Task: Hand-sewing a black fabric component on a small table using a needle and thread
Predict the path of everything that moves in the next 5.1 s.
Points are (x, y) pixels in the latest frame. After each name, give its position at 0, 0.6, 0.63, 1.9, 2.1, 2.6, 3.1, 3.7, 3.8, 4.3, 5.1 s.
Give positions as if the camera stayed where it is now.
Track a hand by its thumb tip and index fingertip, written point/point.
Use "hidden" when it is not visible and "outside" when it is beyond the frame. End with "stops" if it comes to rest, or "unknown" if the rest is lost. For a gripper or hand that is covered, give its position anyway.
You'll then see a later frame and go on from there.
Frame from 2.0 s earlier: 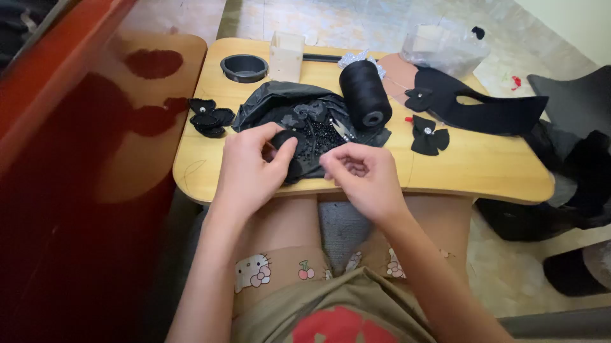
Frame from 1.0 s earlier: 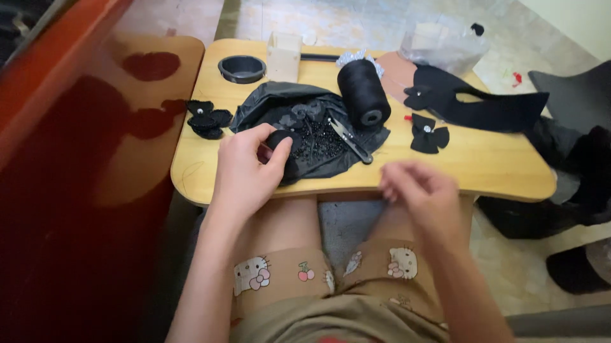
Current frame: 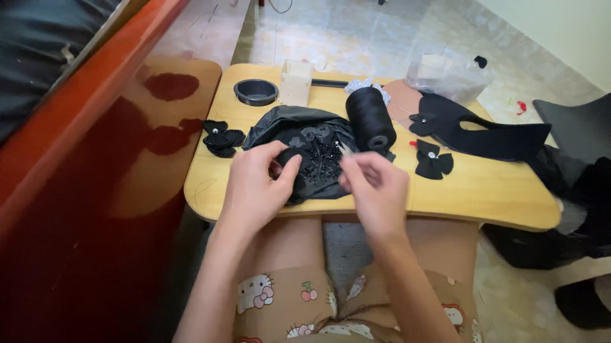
black fabric flower with a silver bead: (289, 163) (289, 165) (289, 166) (295, 167) (296, 167) (293, 169) (290, 167) (300, 183) (299, 183) (306, 166) (291, 157)
left hand: (296, 160)/(296, 167) (295, 163)/(296, 168) (294, 163)/(296, 168) (300, 164)/(300, 171) (299, 163)/(302, 171) (297, 167)/(296, 174) (296, 163)/(296, 168) (299, 163)/(304, 162) (299, 163)/(301, 161) (274, 148)/(275, 158) (285, 149)/(288, 153)
right hand: (343, 161)/(339, 160) (317, 120)/(318, 122) (308, 123)/(308, 124) (310, 157)/(309, 155) (310, 155)/(310, 155) (311, 162)/(307, 166) (326, 150)/(319, 143) (312, 162)/(308, 160) (312, 163)/(308, 162) (325, 155)/(322, 153) (330, 146)/(321, 150)

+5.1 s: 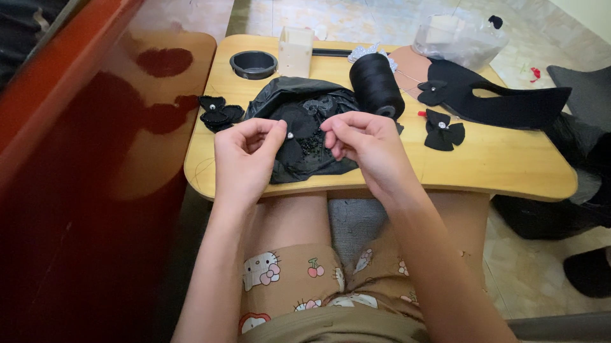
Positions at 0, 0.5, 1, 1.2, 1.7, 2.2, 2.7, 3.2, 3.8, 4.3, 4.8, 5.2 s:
black fabric flower with a silver bead: (291, 133) (297, 133) (302, 135) (299, 134) (300, 137) (301, 141) (298, 141) (299, 141) (291, 137) (300, 139) stops
left hand: (284, 125)/(287, 129) (290, 127)/(294, 131) (294, 126)/(299, 131) (291, 127)/(295, 132) (290, 126)/(298, 131) (293, 133)/(296, 139) (288, 130)/(293, 137) (296, 131)/(302, 137) (286, 126)/(294, 133) (300, 130)/(308, 138) (296, 132)/(300, 147) (294, 131)/(304, 142)
right hand: (332, 120)/(322, 125) (313, 127)/(312, 120) (324, 122)/(322, 128) (339, 116)/(336, 122) (317, 129)/(316, 134) (320, 130)/(312, 135) (312, 137)/(312, 142) (314, 136)/(309, 139) (336, 121)/(333, 121) (312, 130)/(310, 136) (327, 127)/(321, 133) (308, 134)/(305, 139)

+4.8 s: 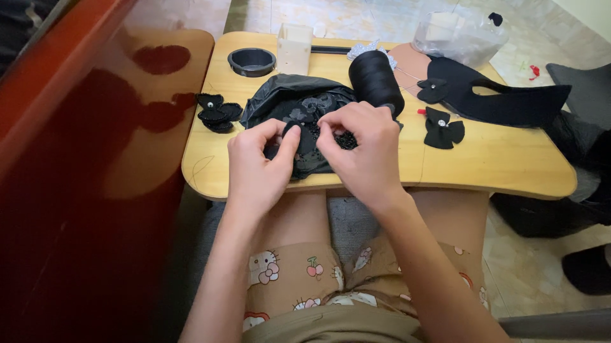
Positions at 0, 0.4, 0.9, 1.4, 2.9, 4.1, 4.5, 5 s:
black fabric flower with a silver bead: (294, 137) (294, 137) (295, 138) (302, 142) (325, 116) (312, 131) (314, 131) (316, 138)
left hand: (294, 129)/(298, 145) (292, 129)/(302, 140) (296, 134)/(297, 126) (299, 133)/(299, 134) (295, 129)/(300, 125) (296, 130)/(295, 121) (303, 131)/(295, 115) (295, 121)/(292, 129)
right hand: (325, 125)/(319, 130) (306, 132)/(303, 136) (335, 116)/(322, 103) (308, 137)/(311, 132) (330, 107)/(331, 113) (315, 127)/(318, 124) (311, 130)/(308, 123) (310, 135)/(305, 131)

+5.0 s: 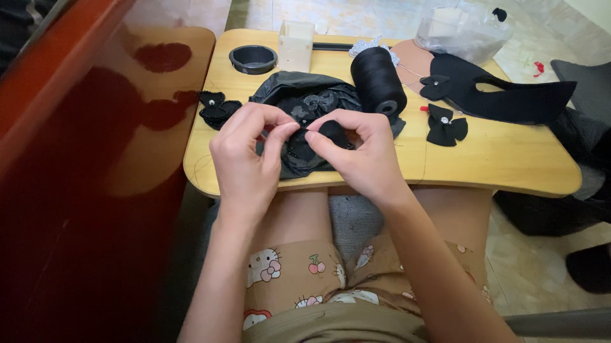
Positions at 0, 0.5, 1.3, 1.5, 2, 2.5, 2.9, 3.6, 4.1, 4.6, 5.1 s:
black fabric flower with a silver bead: (317, 136) (314, 134) (314, 136) (315, 137) (319, 136) (316, 138) (313, 137) (312, 144) (314, 142) (312, 148) (314, 148)
left hand: (296, 118)/(292, 127) (246, 113)/(239, 125) (293, 136)/(296, 134) (292, 135)/(295, 135) (254, 128)/(256, 120) (276, 119)/(284, 112) (300, 126)/(297, 116) (287, 126)/(290, 135) (279, 119)/(278, 122) (295, 130)/(294, 137) (260, 124)/(264, 131)

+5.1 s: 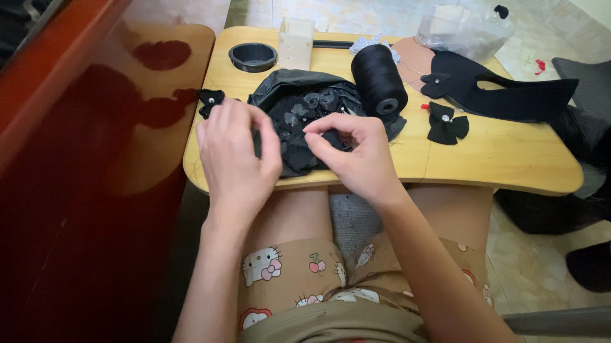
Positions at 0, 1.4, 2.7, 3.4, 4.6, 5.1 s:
black fabric flower with a silver bead: (315, 146) (297, 125) (301, 128) (297, 128) (292, 141) (291, 141)
left hand: (260, 122)/(264, 129) (284, 119)/(287, 125) (287, 120)/(291, 129) (297, 127)/(294, 131) stops
right hand: (310, 134)/(301, 131) (336, 103)/(326, 121) (326, 114)/(331, 129) (316, 127)/(320, 127) (312, 129)/(311, 131) (330, 123)/(325, 126)

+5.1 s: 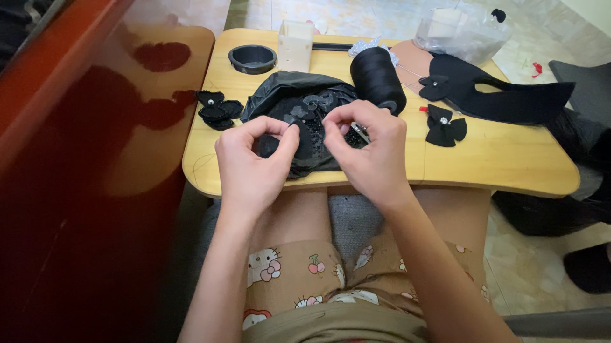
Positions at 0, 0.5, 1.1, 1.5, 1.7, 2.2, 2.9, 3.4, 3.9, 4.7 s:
black fabric flower with a silver bead: (290, 143) (288, 144) (300, 140) (439, 79) (477, 108) (428, 106) stops
small black fabric petal piece: hidden hidden hidden hidden hidden hidden hidden (307, 110) (321, 107) (311, 107)
left hand: (292, 129)/(296, 136) (290, 129)/(294, 133) (291, 129)/(296, 130) (283, 129)/(290, 141) (290, 138)/(294, 150) (278, 134)/(281, 133) (297, 119)/(296, 96) (312, 115)/(306, 103) (309, 108)/(301, 115) (309, 106)/(306, 108)
right hand: (330, 125)/(324, 128) (304, 139)/(303, 145) (319, 122)/(312, 127) (452, 77)/(452, 84) (489, 109)/(494, 117) (487, 103)/(487, 95) (305, 113)/(296, 76) (316, 99)/(312, 100) (343, 94)/(341, 95) (334, 95)/(339, 96)

